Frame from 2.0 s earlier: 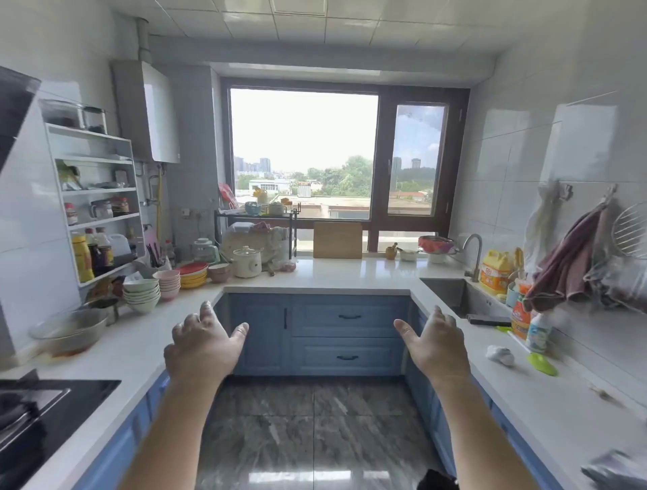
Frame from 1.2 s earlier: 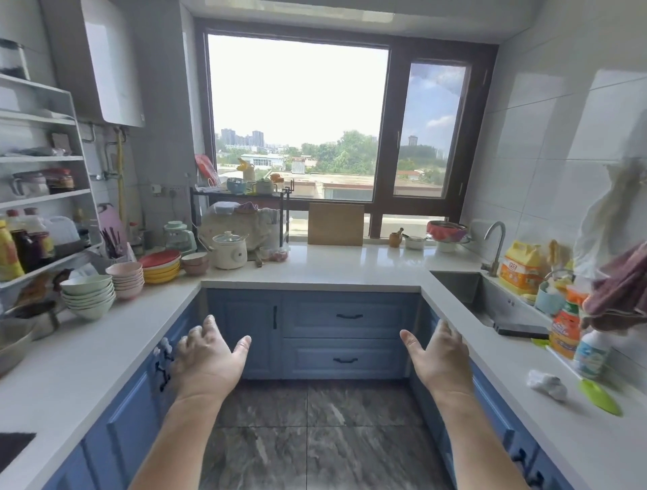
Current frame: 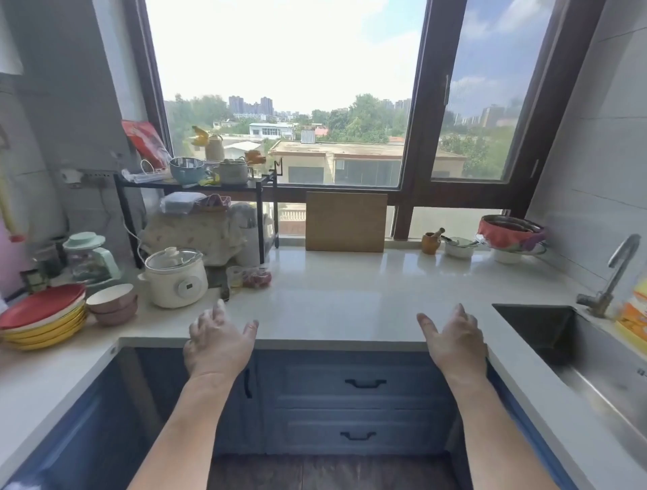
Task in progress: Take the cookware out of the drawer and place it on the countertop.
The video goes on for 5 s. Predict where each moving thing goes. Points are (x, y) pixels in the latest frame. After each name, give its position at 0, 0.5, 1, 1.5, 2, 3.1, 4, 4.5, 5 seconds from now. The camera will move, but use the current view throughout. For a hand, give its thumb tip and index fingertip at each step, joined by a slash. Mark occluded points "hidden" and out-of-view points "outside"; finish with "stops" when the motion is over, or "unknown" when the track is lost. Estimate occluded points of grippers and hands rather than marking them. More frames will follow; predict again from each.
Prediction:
blue drawer with wire rack: (364, 382) (364, 382) (364, 382) (364, 382) (364, 384) (378, 442) outside outside outside
left hand: (252, 314)/(213, 296) (290, 312)/(265, 303) (300, 320)/(279, 310) (307, 367)/(286, 359) (320, 378)/(298, 369) (321, 421)/(276, 420) (322, 469)/(269, 458) (322, 461)/(272, 459) (382, 443)/(359, 399)
right hand: (421, 316)/(457, 310) (400, 323)/(424, 323) (390, 354)/(412, 356) (359, 379)/(372, 373) (354, 385)/(365, 383) (420, 409)/(450, 411) (436, 457)/(472, 455) (440, 453)/(468, 445) (463, 452)/(471, 413)

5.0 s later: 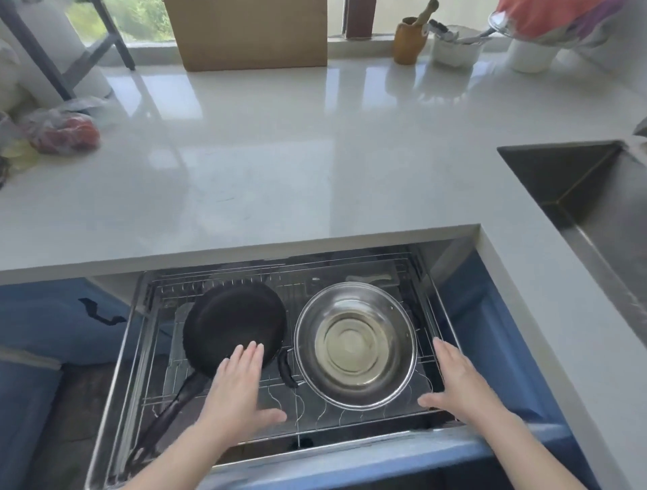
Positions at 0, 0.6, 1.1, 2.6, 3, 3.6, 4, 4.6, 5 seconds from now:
stainless steel pot: (355, 346) (355, 346) (356, 347) (419, 225) (394, 179) (390, 165) (376, 150) stops
left hand: (290, 406)/(258, 336) (312, 393)/(284, 326) (319, 388)/(287, 323) (334, 251)/(349, 153) (330, 190)/(336, 124) (334, 168)/(339, 120) (292, 195)/(282, 128) (204, 382)/(173, 320) (203, 390)/(179, 323)
right hand: (415, 398)/(436, 333) (409, 361)/(402, 291) (414, 363)/(396, 292) (534, 267)/(507, 156) (472, 198)/(462, 124) (461, 168)/(444, 117) (457, 191)/(453, 121) (291, 362)/(301, 298) (284, 356)/(290, 298)

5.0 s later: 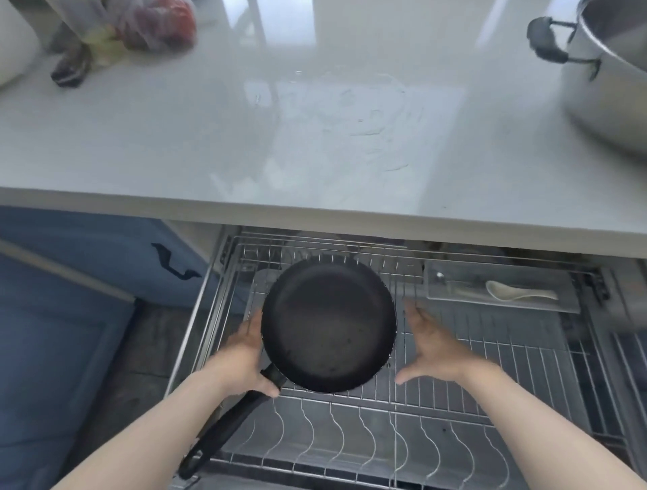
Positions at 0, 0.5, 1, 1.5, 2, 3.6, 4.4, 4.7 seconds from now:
blue drawer with wire rack: (389, 439) (389, 439) (389, 439) (389, 439) (389, 439) (389, 439) outside (417, 431)
black frying pan: (329, 324) (332, 325) (394, 375) (581, 478) (383, 182) (350, 90) stops
left hand: (281, 394)/(261, 297) (297, 386)/(275, 303) (316, 427)/(321, 329) outside/(369, 306) (244, 282)/(273, 129) outside outside (191, 455)/(89, 463)
right hand: (392, 378)/(406, 295) (384, 376)/(383, 291) (485, 457)/(457, 339) unknown

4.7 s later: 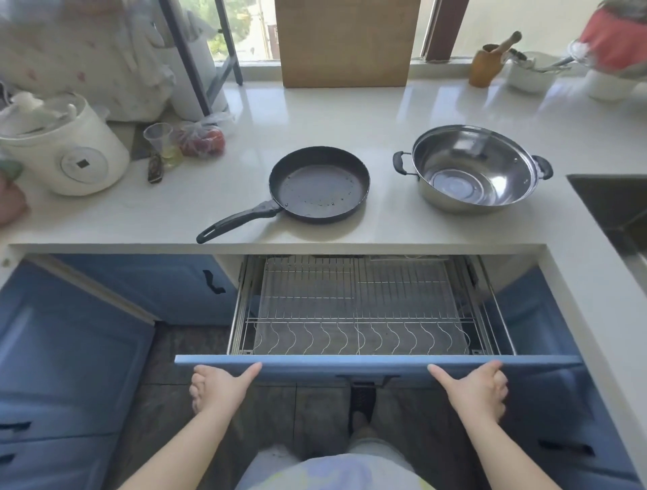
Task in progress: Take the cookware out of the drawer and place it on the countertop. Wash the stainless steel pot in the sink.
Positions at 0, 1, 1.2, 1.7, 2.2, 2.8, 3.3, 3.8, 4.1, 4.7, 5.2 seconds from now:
blue drawer with wire rack: (369, 362) (363, 282) (362, 281) (366, 276) (366, 276) (366, 276) hidden hidden hidden hidden hidden
stainless steel pot: (473, 169) (473, 169) (473, 169) (473, 169) (473, 169) (473, 169) (475, 167) (588, 157) outside outside (623, 276)
left hand: (257, 363)/(204, 377) (314, 277)/(273, 267) (314, 272)/(270, 264) (323, 271)/(282, 257) (411, 212)/(373, 178) (441, 180)/(415, 158) (433, 178)/(434, 126) (525, 152)/(553, 110) (615, 174)/outside (603, 240)/(640, 220) (576, 249)/(612, 227)
right hand: (431, 368)/(498, 367) (427, 283)/(471, 264) (421, 281)/(467, 263) (436, 280)/(482, 262) (514, 232)/(573, 210) (547, 194)/(557, 151) (527, 191)/(533, 141) (637, 198)/outside outside outside (645, 310)/outside

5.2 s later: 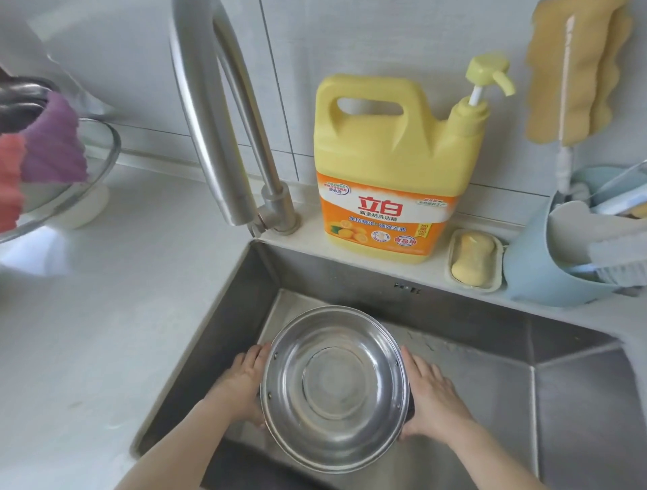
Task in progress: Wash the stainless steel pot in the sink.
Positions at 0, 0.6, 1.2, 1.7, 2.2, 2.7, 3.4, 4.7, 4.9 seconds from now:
stainless steel pot: (335, 388) (335, 390) (335, 389) (335, 389) (335, 393) (313, 398) (292, 452) (438, 337) (426, 366)
left hand: (274, 422)/(269, 337) (262, 220)/(247, 234) (253, 231)/(251, 246) (259, 425)/(265, 338) (264, 430)/(273, 334) (204, 428)/(248, 298) outside/(200, 313) (303, 378)/(217, 267) (306, 425)/(269, 279)
right hand: (388, 435)/(405, 338) (386, 443)/(404, 344) (388, 444)/(404, 346) (391, 443)/(403, 343) (399, 442)/(400, 341) (404, 485)/(411, 349) outside/(430, 365) (616, 444)/outside (567, 457)/(618, 298)

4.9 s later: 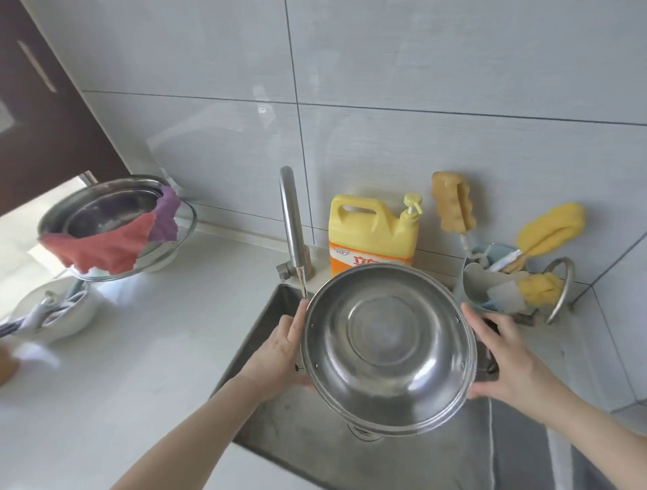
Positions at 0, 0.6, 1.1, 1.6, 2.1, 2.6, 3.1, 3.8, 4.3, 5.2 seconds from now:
stainless steel pot: (388, 349) (314, 374) (325, 345) (323, 372) (350, 340) (390, 299) (401, 331) (307, 363) (336, 343) (345, 339)
left hand: (320, 390)/(304, 299) (231, 383)/(260, 304) (251, 392)/(260, 295) (239, 389)/(271, 307) (287, 381)/(271, 299) (301, 323)/(269, 284) (326, 372)/(309, 282) (220, 355)/(260, 285) (257, 384)/(272, 289) (284, 370)/(273, 294)
right hand: (463, 398)/(467, 305) (392, 419)/(377, 338) (400, 379)/(385, 283) (399, 417)/(386, 326) (418, 386)/(424, 308) (476, 345)/(507, 298) (487, 389)/(487, 290) (384, 411)/(371, 327) (415, 362)/(394, 269) (413, 383)/(421, 308)

